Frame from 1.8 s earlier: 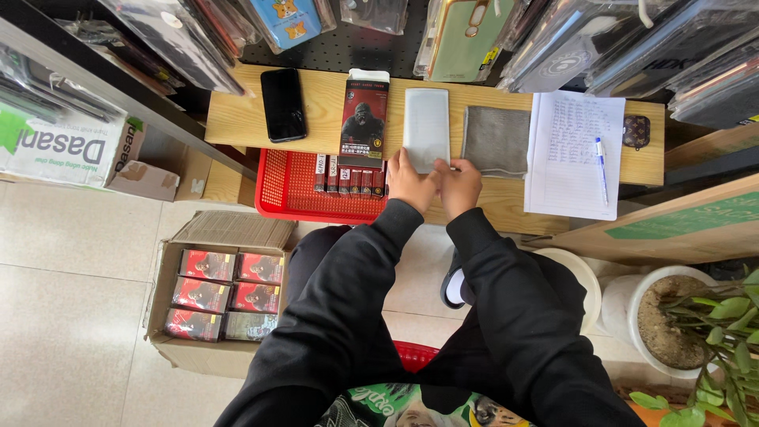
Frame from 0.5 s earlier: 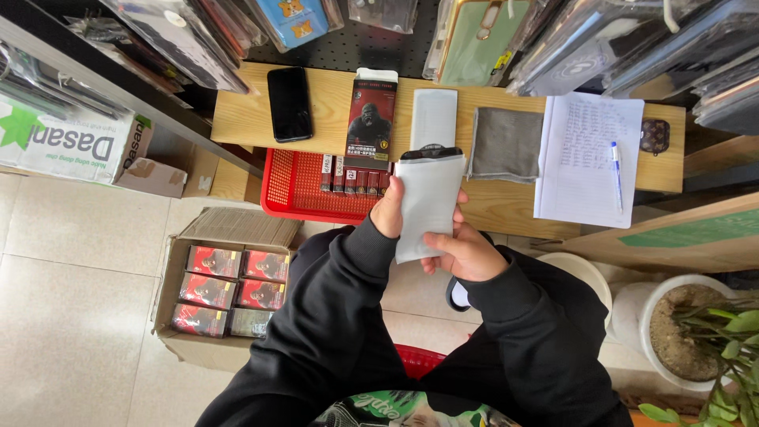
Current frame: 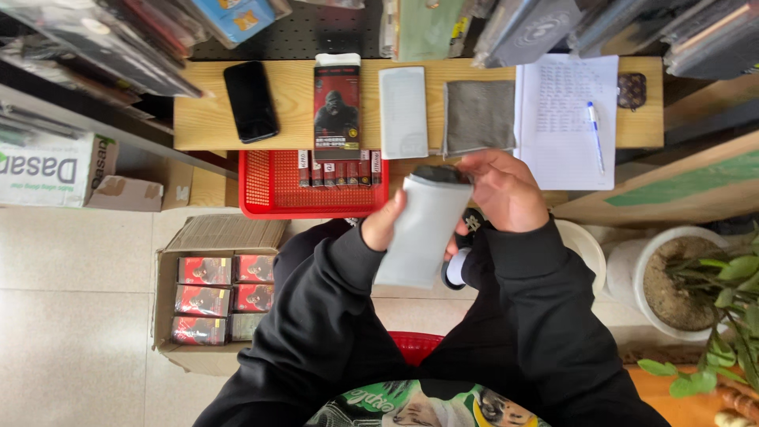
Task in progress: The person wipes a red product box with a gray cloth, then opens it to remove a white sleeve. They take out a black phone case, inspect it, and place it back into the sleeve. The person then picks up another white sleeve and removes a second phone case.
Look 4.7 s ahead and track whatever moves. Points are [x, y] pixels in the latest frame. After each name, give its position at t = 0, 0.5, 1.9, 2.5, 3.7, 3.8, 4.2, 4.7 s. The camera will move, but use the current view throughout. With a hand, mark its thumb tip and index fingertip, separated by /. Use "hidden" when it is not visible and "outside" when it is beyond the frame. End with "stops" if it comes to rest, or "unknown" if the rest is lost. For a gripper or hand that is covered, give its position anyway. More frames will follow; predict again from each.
white paper sleeve: [421, 232] [446, 251] [434, 284] [418, 277] [400, 263] [400, 267] [369, 244] [391, 269]
black phone case with wing emblem: [439, 177] [482, 187] [452, 223] [430, 211] [423, 203] [426, 211] [383, 173] [422, 210]
left hand: [394, 186]/[466, 229] [450, 230]/[492, 251] [427, 200]/[488, 229] [398, 194]/[454, 198] [390, 187]/[435, 181] [403, 187]/[445, 183] [348, 153]/[409, 156] [388, 181]/[433, 173]
right hand: [487, 184]/[462, 166] [504, 170]/[499, 169] [496, 148]/[449, 161] [468, 208]/[461, 142] [446, 229]/[423, 178] [461, 214]/[445, 160] [385, 290]/[360, 245] [456, 209]/[450, 151]

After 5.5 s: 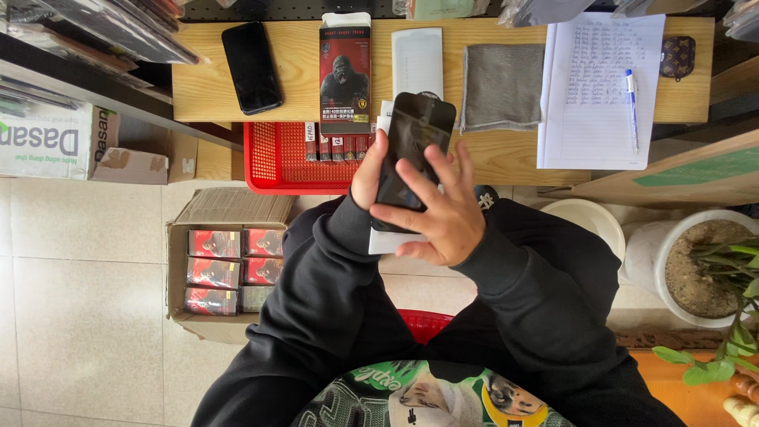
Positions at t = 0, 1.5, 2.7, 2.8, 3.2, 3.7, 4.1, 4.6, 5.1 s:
white paper sleeve: [389, 237] [410, 236] [405, 225] [400, 223] [377, 207] [372, 201] [372, 198] [381, 205] [381, 207]
black phone case with wing emblem: [413, 160] [433, 180] [396, 150] [390, 147] [357, 132] [371, 136] [372, 138] [371, 138] [365, 139]
left hand: [387, 135]/[451, 141] [410, 167]/[459, 181] [359, 128]/[424, 118] [352, 129]/[416, 117] [315, 127]/[384, 100] [333, 122]/[384, 97] [335, 127]/[394, 105] [326, 128]/[393, 106] [325, 129]/[377, 105]
right hand: [396, 262]/[369, 219] [471, 184]/[471, 118] [448, 218]/[431, 152] [447, 222]/[425, 159] [437, 248]/[406, 195] [409, 270]/[383, 218] [410, 265]/[389, 214] [431, 247]/[411, 196] [440, 240]/[426, 180]

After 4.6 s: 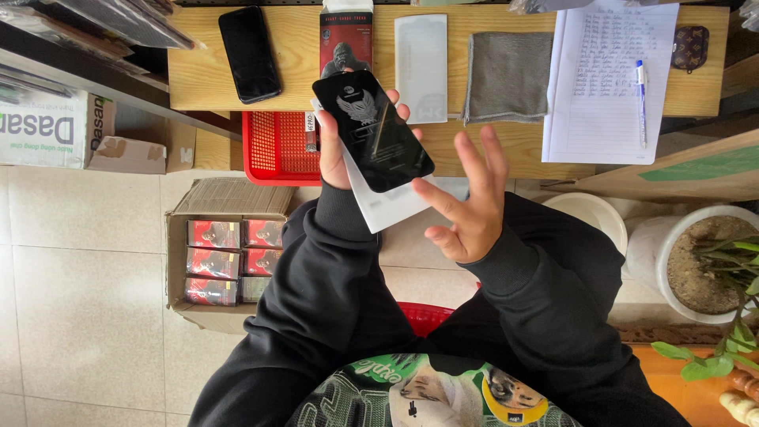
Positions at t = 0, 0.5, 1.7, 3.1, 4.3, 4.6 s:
white paper sleeve: [382, 199] [382, 202] [383, 165] [436, 164] [413, 158] [415, 152]
black phone case with wing emblem: [372, 130] [366, 131] [403, 141] [451, 169] [487, 178] [486, 175]
left hand: [326, 119]/[395, 97] [324, 120]/[378, 95] [400, 132]/[397, 99] [481, 211]/[443, 106] [438, 157]/[412, 99] [450, 157]/[422, 98]
right hand: [433, 242]/[412, 190] [442, 236]/[428, 173] [431, 264]/[403, 214] [462, 168]/[469, 109] [547, 142]/[486, 106] [545, 136]/[483, 102]

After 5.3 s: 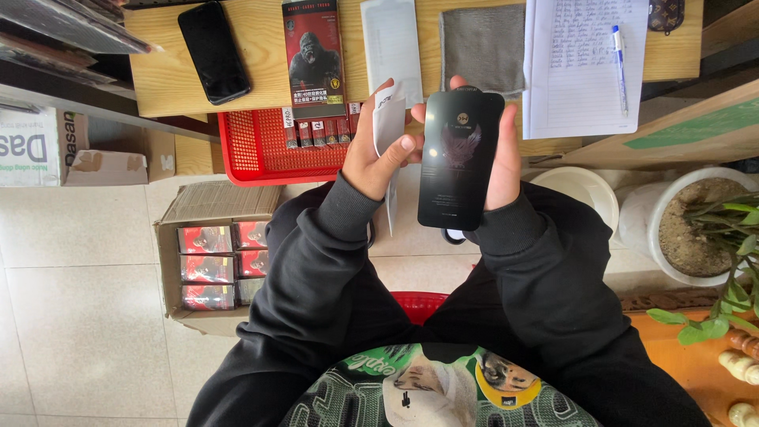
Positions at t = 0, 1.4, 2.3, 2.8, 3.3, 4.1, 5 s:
white paper sleeve: [388, 136] [389, 137] [388, 137] [403, 142] [398, 216] stops
black phone case with wing emblem: [459, 159] [456, 161] [455, 158] [447, 144] [411, 137] [402, 146] [409, 142]
left hand: [411, 143]/[393, 90] [406, 141]/[396, 93] [405, 138]/[397, 94] [435, 163]/[408, 98] [371, 141]/[432, 116] [357, 147]/[432, 140] [364, 135]/[437, 137]
right hand: [516, 112]/[452, 89] [514, 128]/[454, 97] [509, 123]/[452, 92] [488, 114]/[471, 71] [489, 109]/[474, 107] [433, 132]/[436, 136] [470, 114]/[457, 134]

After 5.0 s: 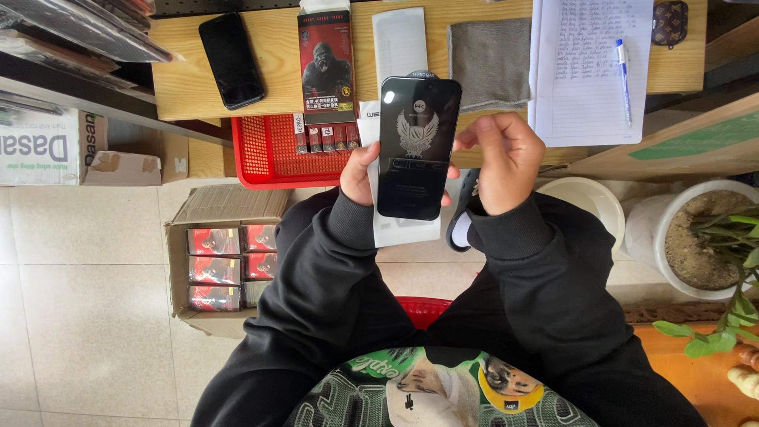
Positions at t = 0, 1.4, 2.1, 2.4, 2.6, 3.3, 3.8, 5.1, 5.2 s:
white paper sleeve: [401, 221] [428, 170] [423, 185] [422, 160] [421, 161] [431, 192] [432, 189] [469, 209] [470, 209]
black phone case with wing emblem: [417, 147] [475, 153] [524, 114] [514, 113] [513, 114] [509, 115] [516, 115] [510, 110] [512, 110]
left hand: [374, 139]/[445, 143] [432, 161]/[433, 148] [428, 153]/[429, 155] [429, 156]/[431, 152] [431, 157]/[433, 152] [436, 159]/[440, 148] [436, 159]/[437, 152] [447, 170]/[448, 168] [447, 169]/[447, 166]
right hand: [477, 121]/[465, 140] [495, 133]/[517, 64] [580, 96]/[577, 70] [563, 93]/[571, 76] [555, 95]/[569, 76] [521, 114]/[580, 72] [542, 100]/[596, 69] [503, 99]/[570, 58] [503, 97]/[572, 55]

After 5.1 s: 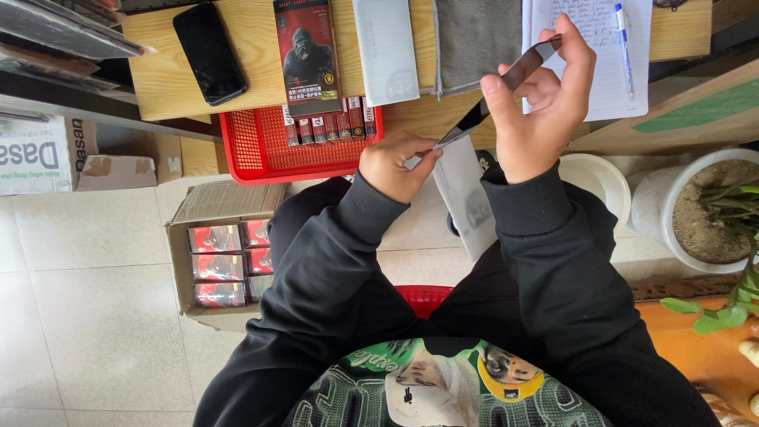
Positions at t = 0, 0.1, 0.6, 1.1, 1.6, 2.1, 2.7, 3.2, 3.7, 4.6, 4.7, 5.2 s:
white paper sleeve: [463, 196] [464, 196] [455, 210] [444, 220] [423, 195] [413, 182] [412, 173] [378, 150] [417, 129] [413, 166] [409, 164] [367, 123]
black phone case with wing emblem: [498, 90] [499, 90] [478, 94] [477, 101] [430, 111] hidden hidden hidden hidden hidden hidden hidden
left hand: [438, 156]/[439, 154] [438, 156]/[438, 153] [443, 156]/[443, 152] [454, 168]/[456, 167] [429, 145]/[431, 139] [422, 138]/[418, 134] [425, 147]/[412, 133] [327, 86]/[349, 93] [409, 114]/[407, 124] [407, 128]/[407, 147] [399, 123]/[402, 142] [288, 70]/[319, 62]
right hand: [491, 79]/[559, 28] [490, 76]/[562, 26] [467, 82]/[518, 34] [462, 86]/[503, 53] [448, 106]/[438, 96] [430, 154]/[425, 116] [417, 153]/[416, 124] [387, 210]/[385, 202] [408, 130]/[407, 149] [448, 109]/[443, 128] [449, 99]/[439, 124] [382, 175]/[383, 186]

